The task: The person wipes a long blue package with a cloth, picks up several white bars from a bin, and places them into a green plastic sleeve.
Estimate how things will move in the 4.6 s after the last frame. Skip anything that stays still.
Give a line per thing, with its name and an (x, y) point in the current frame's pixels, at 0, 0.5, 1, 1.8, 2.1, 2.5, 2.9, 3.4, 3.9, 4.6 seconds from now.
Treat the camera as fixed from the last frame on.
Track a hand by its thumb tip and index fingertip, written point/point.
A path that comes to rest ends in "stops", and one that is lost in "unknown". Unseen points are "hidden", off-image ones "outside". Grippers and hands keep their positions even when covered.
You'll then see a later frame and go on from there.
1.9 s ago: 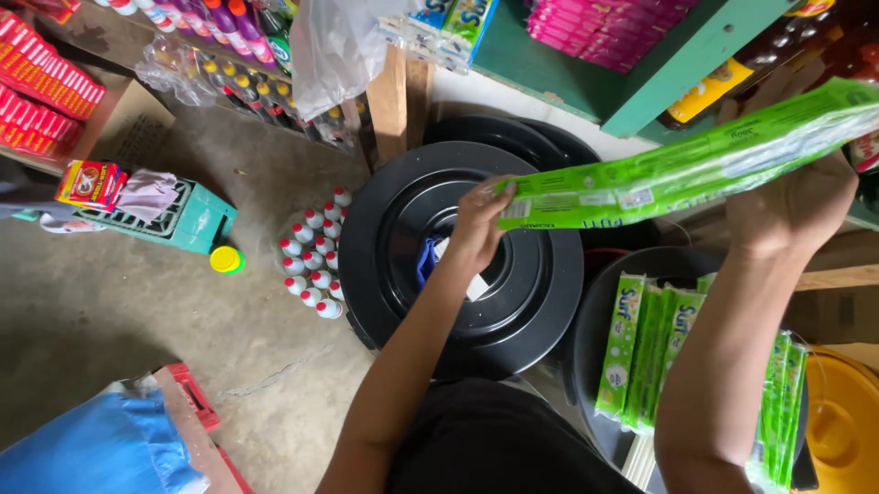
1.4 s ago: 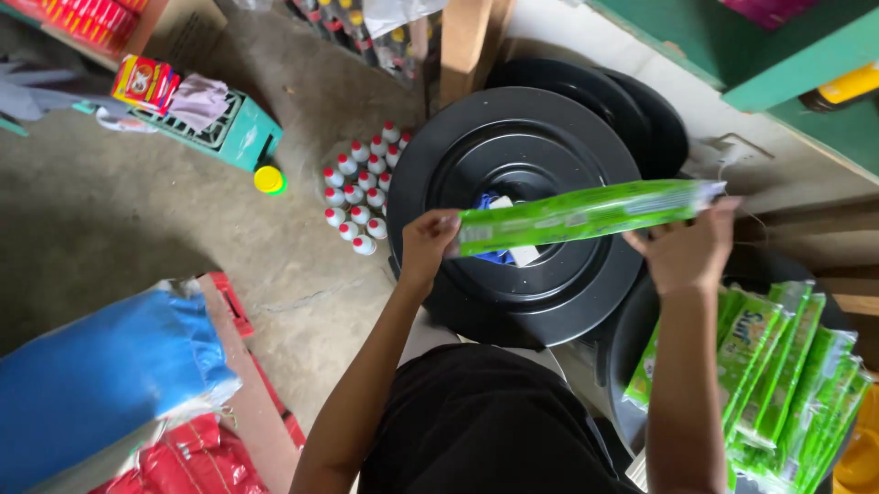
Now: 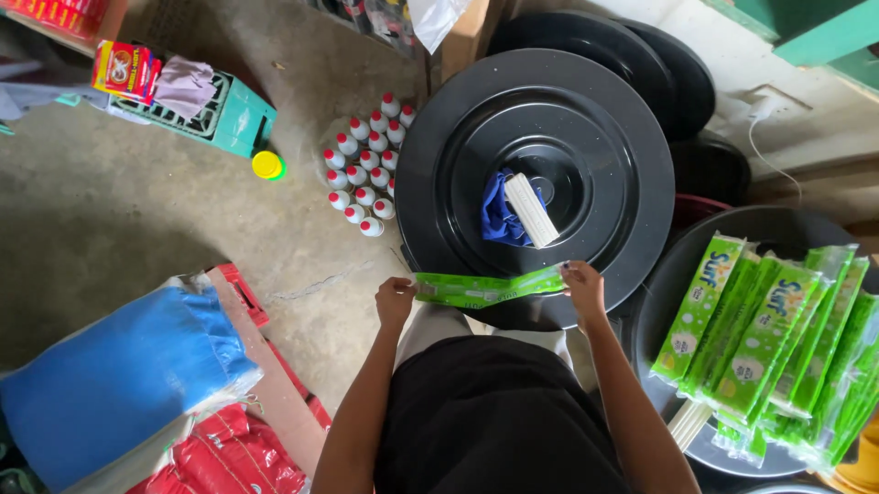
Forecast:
green Surf plastic sleeve: (490, 290) (487, 286) (468, 266) (491, 249) (505, 257) (507, 256) (502, 251) (503, 248) (497, 249) (483, 242)
white ridged bar: (530, 210) (528, 201) (564, 209) (604, 321) (605, 319) (603, 323) (598, 324) (599, 323) (596, 324) (584, 316)
left hand: (413, 286)/(408, 283) (415, 270)/(404, 270) (398, 224)/(394, 222) (538, 287)/(558, 263) (534, 297)/(564, 266) (542, 306)/(564, 280) (540, 318)/(556, 294) (538, 316)/(562, 291) (536, 313)/(555, 294) (520, 304)/(492, 290)
right hand: (561, 271)/(565, 266) (515, 236)/(545, 201) (546, 249)/(573, 226) (577, 355)/(596, 331) (582, 352)/(593, 321) (583, 353)/(583, 320) (579, 354)/(578, 320) (577, 352)/(579, 317) (573, 353)/(576, 319) (562, 351)/(569, 319)

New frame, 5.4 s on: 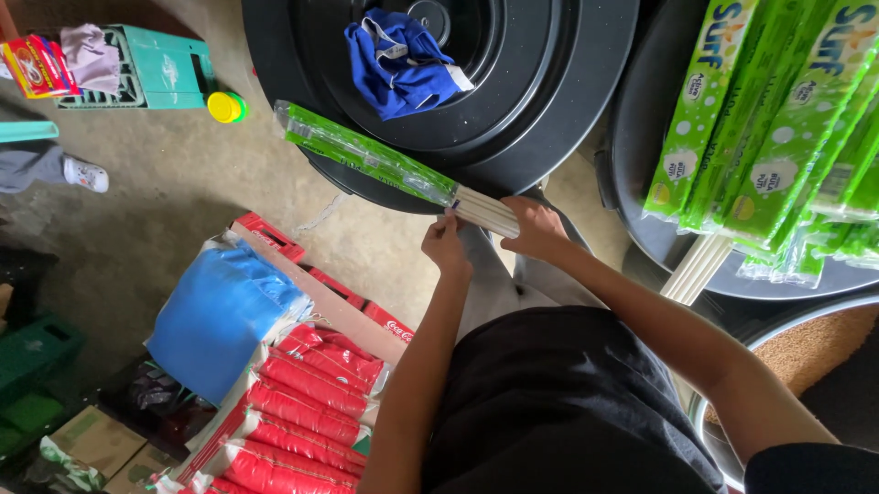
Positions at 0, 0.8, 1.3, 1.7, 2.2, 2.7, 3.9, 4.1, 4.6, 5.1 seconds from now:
green Surf plastic sleeve: (368, 155) (364, 152) (360, 145) (353, 147) (349, 151) (347, 154) (400, 193) (403, 198) (414, 189) (434, 194)
white ridged bar: (488, 213) (483, 213) (481, 206) (479, 194) (477, 196) (475, 194) (483, 192) (488, 199) (488, 199) (514, 225)
left hand: (447, 211)/(456, 217) (447, 207)/(451, 205) (430, 206)/(434, 205) (453, 194)/(444, 192) (435, 202)/(435, 202) (435, 204)/(433, 202) (453, 187)/(446, 180) (456, 187)/(453, 188) (438, 197)/(440, 213) (480, 186)/(492, 179)
right hand: (504, 244)/(500, 202) (503, 242)/(495, 203) (501, 234)/(497, 195) (502, 221)/(495, 178) (502, 219)/(490, 175) (499, 218)/(488, 180) (505, 219)/(495, 176) (512, 218)/(495, 179) (504, 231)/(499, 187) (511, 268)/(519, 181)

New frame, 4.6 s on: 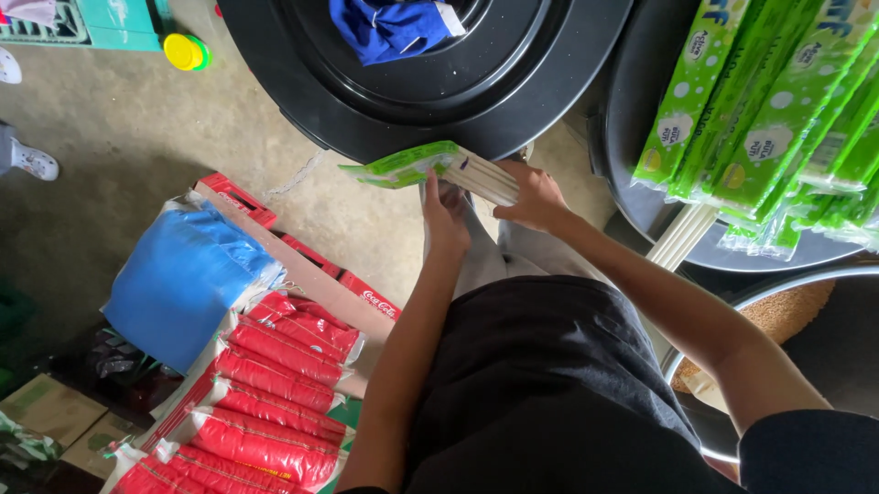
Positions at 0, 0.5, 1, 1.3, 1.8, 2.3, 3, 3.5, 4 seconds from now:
green Surf plastic sleeve: (405, 163) (432, 169) (477, 86) (494, 117) (497, 75) (497, 89) (542, 113) (541, 111) (556, 99)
white ridged bar: (483, 178) (514, 207) (538, 202) (538, 223) (536, 184) (535, 209) (542, 242) (543, 238) (544, 232)
left hand: (430, 174)/(430, 190) (482, 164)/(493, 158) (518, 132)/(529, 120) (494, 101)/(448, 49) (481, 108)/(429, 102) (516, 179)/(526, 174) (527, 204)/(523, 205) (524, 202)/(522, 208) (532, 176)/(524, 173)
right hand: (498, 213)/(495, 166) (508, 252)/(523, 160) (527, 246)/(548, 168) (536, 258)/(558, 194) (523, 212)/(552, 158) (514, 234)/(558, 172) (561, 193)/(551, 210) (563, 194)/(552, 217) (564, 187)/(550, 195)

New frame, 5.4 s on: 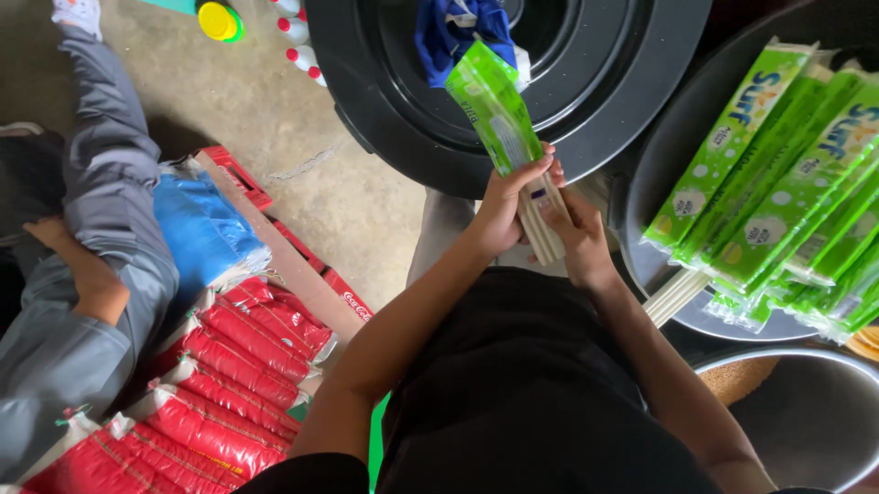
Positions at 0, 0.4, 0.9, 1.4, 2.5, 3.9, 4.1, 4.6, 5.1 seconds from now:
green Surf plastic sleeve: (494, 110) (455, 104) (487, 95) (503, 68) (558, 58) (543, 112) (531, 156) (512, 124) (445, 121)
white ridged bar: (541, 220) (501, 205) (504, 196) (494, 182) (544, 176) (578, 174) (562, 171) (555, 111) (512, 102)
left hand: (545, 160)/(552, 151) (463, 103)/(489, 84) (486, 152)/(451, 118) (490, 137)/(508, 115) (526, 138)/(514, 143) (529, 158)/(517, 146) (529, 159)/(507, 154) (536, 90)/(511, 98) (508, 77)/(490, 81)
right hand: (546, 206)/(532, 194) (495, 199)/(534, 140) (520, 179)/(520, 141) (527, 149)/(515, 126) (602, 149)/(579, 116) (601, 188)/(574, 136) (587, 174)/(551, 173) (591, 100)/(550, 86) (526, 92)/(524, 88)

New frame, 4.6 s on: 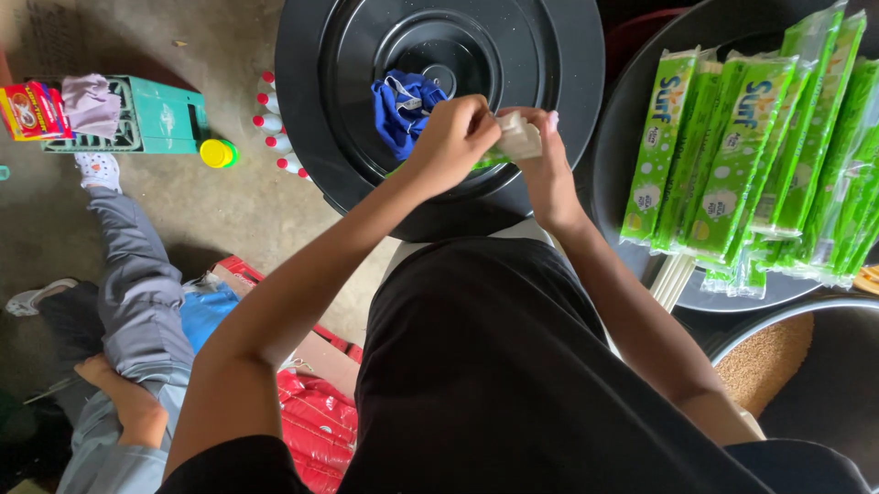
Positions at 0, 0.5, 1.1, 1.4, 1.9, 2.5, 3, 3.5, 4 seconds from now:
green Surf plastic sleeve: (488, 155) (430, 165) (447, 143) (441, 159) (426, 164) (464, 133) (487, 139) (528, 138) (553, 136)
white ridged bar: (519, 136) (483, 134) (465, 121) (473, 113) (468, 100) hidden hidden hidden hidden
left hand: (499, 123)/(480, 135) (474, 115)/(460, 122) (447, 115)/(439, 125) (451, 107)/(444, 118) (448, 103)/(433, 112) (433, 99)/(435, 110) (445, 187)/(427, 157) (483, 164)/(475, 144) (460, 170)/(455, 165)
right hand: (545, 120)/(509, 118) (492, 123)/(490, 120) (477, 134)/(483, 104) (472, 131)/(475, 106) (468, 127)/(473, 79) (479, 119)/(485, 110) (536, 129)/(537, 129) (575, 114)/(572, 127) (638, 96)/(623, 116)

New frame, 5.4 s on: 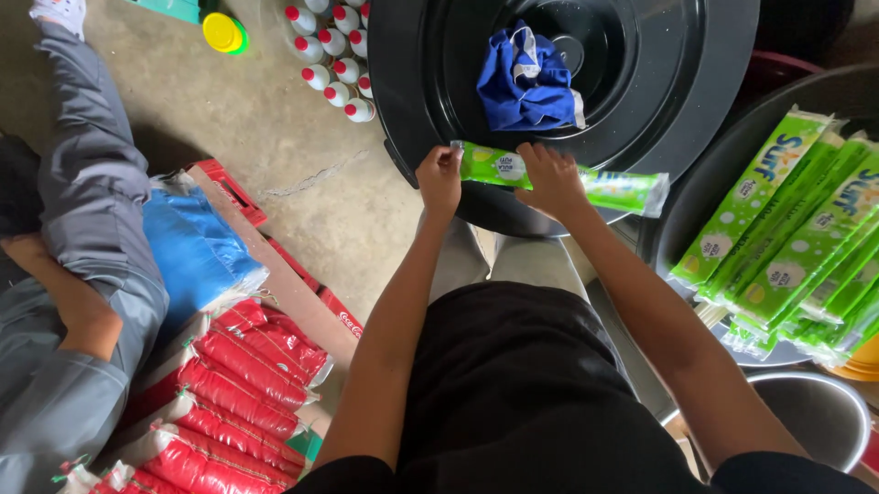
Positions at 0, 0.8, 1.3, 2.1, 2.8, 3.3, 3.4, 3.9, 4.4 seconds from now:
green Surf plastic sleeve: (556, 177) (553, 253) (559, 219) (547, 188) (550, 196) (542, 214) (549, 214) (568, 197) (574, 185)
white ridged bar: (710, 314) (710, 314) (710, 314) (710, 314) (710, 314) (710, 314) (710, 314) (723, 333) (766, 355)
left hand: (461, 148)/(457, 151) (476, 174)/(481, 177) (467, 152)/(473, 155) (458, 147)/(459, 128) (483, 157)/(484, 164) (465, 176)/(460, 163) (472, 175)/(469, 160) (575, 188)/(567, 173) (620, 229)/(629, 221)
right hand: (519, 192)/(523, 152) (530, 245)/(555, 264) (571, 230)/(572, 225) (551, 200)/(550, 178) (550, 205)/(551, 185) (596, 241)/(610, 236) (602, 244)/(603, 242) (664, 321)/(696, 330) (697, 348)/(699, 333)

